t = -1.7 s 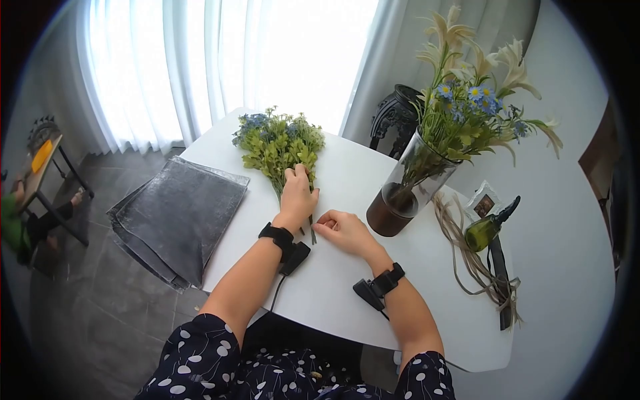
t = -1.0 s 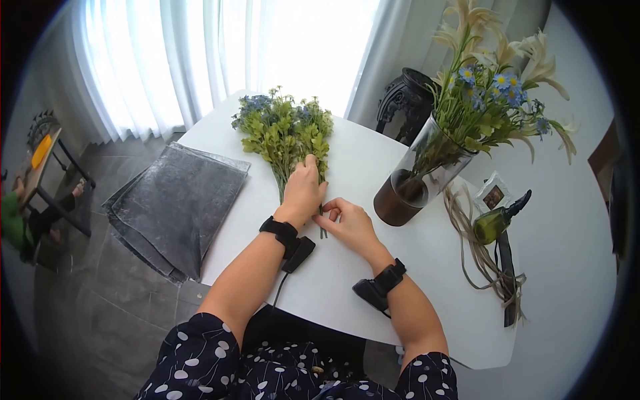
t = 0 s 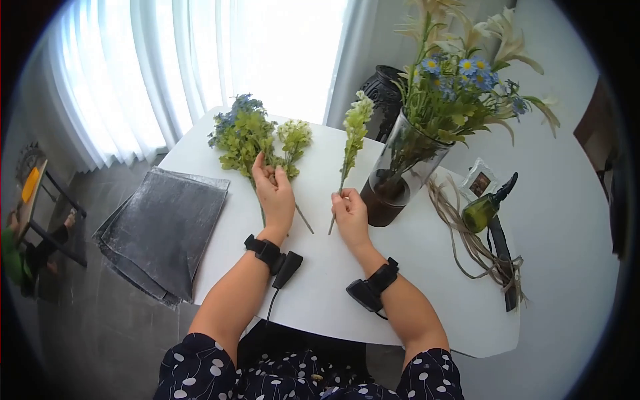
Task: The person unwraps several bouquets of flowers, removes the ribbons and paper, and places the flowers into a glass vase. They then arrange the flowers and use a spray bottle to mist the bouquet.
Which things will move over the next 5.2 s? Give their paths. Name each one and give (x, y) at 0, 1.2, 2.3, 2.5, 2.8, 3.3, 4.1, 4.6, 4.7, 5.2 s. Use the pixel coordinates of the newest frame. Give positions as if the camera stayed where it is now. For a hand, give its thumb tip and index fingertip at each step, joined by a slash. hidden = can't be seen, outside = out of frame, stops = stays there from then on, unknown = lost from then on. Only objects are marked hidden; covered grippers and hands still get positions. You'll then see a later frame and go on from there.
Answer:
white daisy stem: (352, 145) (333, 105) (601, 207) (601, 193) (586, 147) (496, 102) (482, 134) (481, 121) stops
left hand: (280, 168)/(263, 154) (300, 170)/(295, 154) (476, 135)/(441, 37) (463, 124)/(442, 39) (442, 101)/(410, 24) (441, 102)/(402, 28) (444, 109)/(387, 29) (295, 180)/(282, 180) (295, 188)/(280, 187) (290, 188)/(278, 184)
right hand: (333, 195)/(335, 201) (325, 205)/(333, 201) (583, 191)/(569, 189) (587, 181)/(572, 184) (575, 132)/(559, 141) (467, 110)/(465, 119) (448, 145)/(453, 143) (345, 220)/(347, 218) (334, 227)/(336, 224) (331, 230)/(331, 229)

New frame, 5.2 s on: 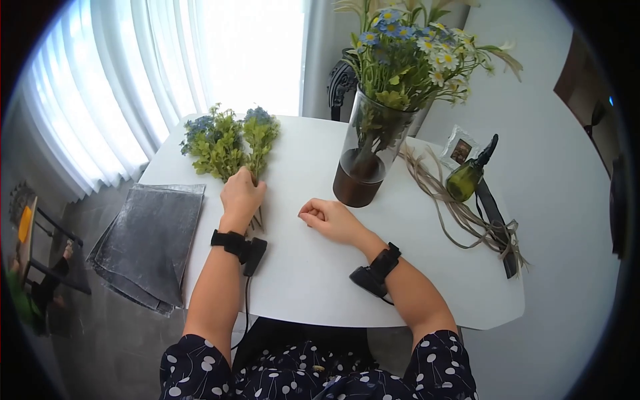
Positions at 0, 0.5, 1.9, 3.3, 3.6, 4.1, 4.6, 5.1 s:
blue daisy stem: (257, 145) (252, 89) (573, 162) (433, 74) (443, 78) (465, 60) stops
white daisy stem: hidden (274, 135) (274, 135) (274, 135) (274, 135) (274, 135) (257, 160) (259, 120)
left hand: (261, 183)/(249, 180) (277, 168)/(269, 165) (406, 72)/(341, 22) (401, 73)/(346, 32) (405, 82)/(345, 24) (295, 158)/(279, 133) (258, 185)/(248, 181) (256, 157)/(254, 156)
right hand: (305, 218)/(306, 216) (311, 195)/(312, 183) (557, 151)/(545, 151) (414, 103)/(416, 103) (416, 112)/(424, 108) (361, 176)/(368, 182) (327, 209)/(333, 214) (327, 216)/(329, 217)

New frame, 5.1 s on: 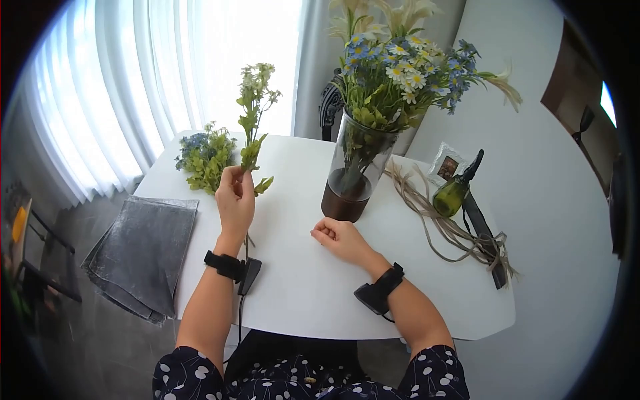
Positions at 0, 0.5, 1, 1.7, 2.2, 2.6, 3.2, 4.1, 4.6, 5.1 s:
white daisy stem: (251, 140) (374, 152) (529, 189) (531, 76) (385, 63) (384, 67) (390, 68) (390, 68) (390, 68) hidden
white daisy stem: hidden (208, 182) (208, 182) (208, 182) (208, 182) (208, 182) (208, 182) (213, 176) (249, 111) (384, 154)
left hand: (248, 175)/(246, 174) (331, 224)/(329, 208) (381, 126)/(314, 67) (384, 97)/(326, 42) (368, 94)/(323, 48) (366, 93)/(321, 47) (354, 107)/(301, 73) (230, 194)/(219, 196) (256, 190)/(249, 185) (313, 216)/(315, 207)
right hand: (315, 233)/(318, 234) (344, 212)/(343, 197) (479, 207)/(479, 179) (523, 83)/(514, 76) (378, 91)/(387, 92) (377, 103)/(384, 109) (378, 140)/(395, 146) (304, 235)/(311, 239) (305, 221)/(305, 222) (334, 206)/(341, 188)

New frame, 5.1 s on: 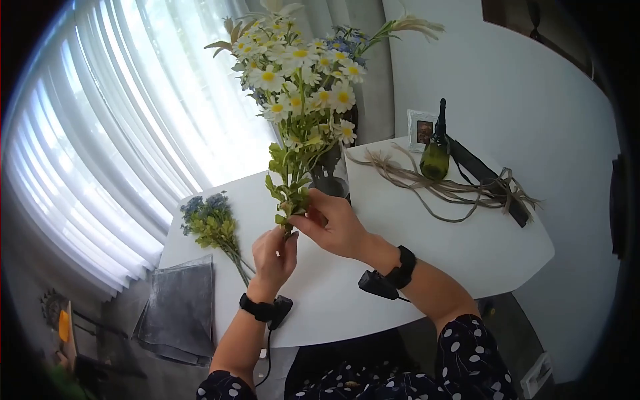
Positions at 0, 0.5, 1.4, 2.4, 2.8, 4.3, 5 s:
white daisy stem: (296, 165) (363, 129) (433, 57) (317, 98) (315, 98) (318, 89) (318, 89)
blue daisy stem: hidden hidden hidden hidden hidden (222, 229) (259, 218)
left hand: (292, 234)/(287, 227) (317, 130)/(245, 91) (312, 111)/(244, 90) (309, 114)/(243, 89) (308, 114)/(241, 89) (236, 238)/(220, 240) (274, 234)/(270, 233)
right hand: (291, 222)/(293, 204) (327, 177)/(327, 169) (421, 54)/(404, 60) (318, 124)/(325, 120) (316, 126)/(327, 112) (313, 236)/(312, 230) (316, 247)/(319, 240)

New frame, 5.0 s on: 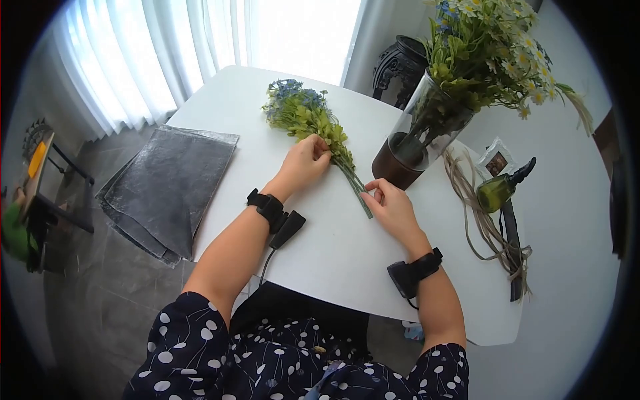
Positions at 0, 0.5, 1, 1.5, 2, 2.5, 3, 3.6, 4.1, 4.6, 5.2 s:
blue daisy stem: (322, 130) (319, 110) (343, 94) (331, 75) (374, 67) (539, 165) (592, 214) hidden (544, 73) (493, 74) (514, 82)
blue daisy stem: (318, 128) (339, 137) stops
left hand: (328, 155)/(322, 152) (334, 143)/(327, 152) (335, 145)/(324, 136) (337, 142)/(339, 129) (367, 144)/(380, 135) (431, 183)/(445, 171) (471, 104)/(405, 11) (472, 80)/(415, 1) (465, 77)/(412, 2) (457, 72)/(412, 4) (442, 91)/(387, 25)
right hand: (366, 196)/(370, 191) (374, 186)/(377, 185) (375, 184)/(376, 186) (373, 191)/(377, 188) (382, 189)/(389, 177) (480, 183)/(502, 164) (575, 199)/(560, 183) unknown

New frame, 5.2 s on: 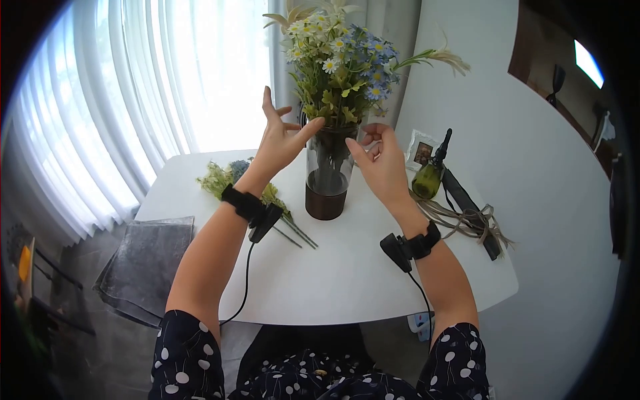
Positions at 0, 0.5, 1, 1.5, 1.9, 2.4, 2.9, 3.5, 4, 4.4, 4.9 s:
white daisy stem: (232, 193) (233, 201) (235, 205) (233, 207) (232, 208) (216, 202) (214, 180) (196, 157) (265, 134) (358, 115) (386, 112)
left hand: (316, 125)/(264, 93) (245, 192)/(249, 197) (264, 213)/(267, 218) (267, 208)/(275, 210) (267, 227)/(261, 228) (234, 228)/(222, 233) (219, 202)/(218, 207) (221, 194)/(221, 196) (278, 213)/(275, 211) (318, 210)/(321, 200) (321, 124)/(311, 104)
right hand: (345, 147)/(357, 143) (295, 236)/(305, 230) (298, 228)/(304, 229) (292, 228)/(297, 228) (296, 234)/(302, 227) unknown

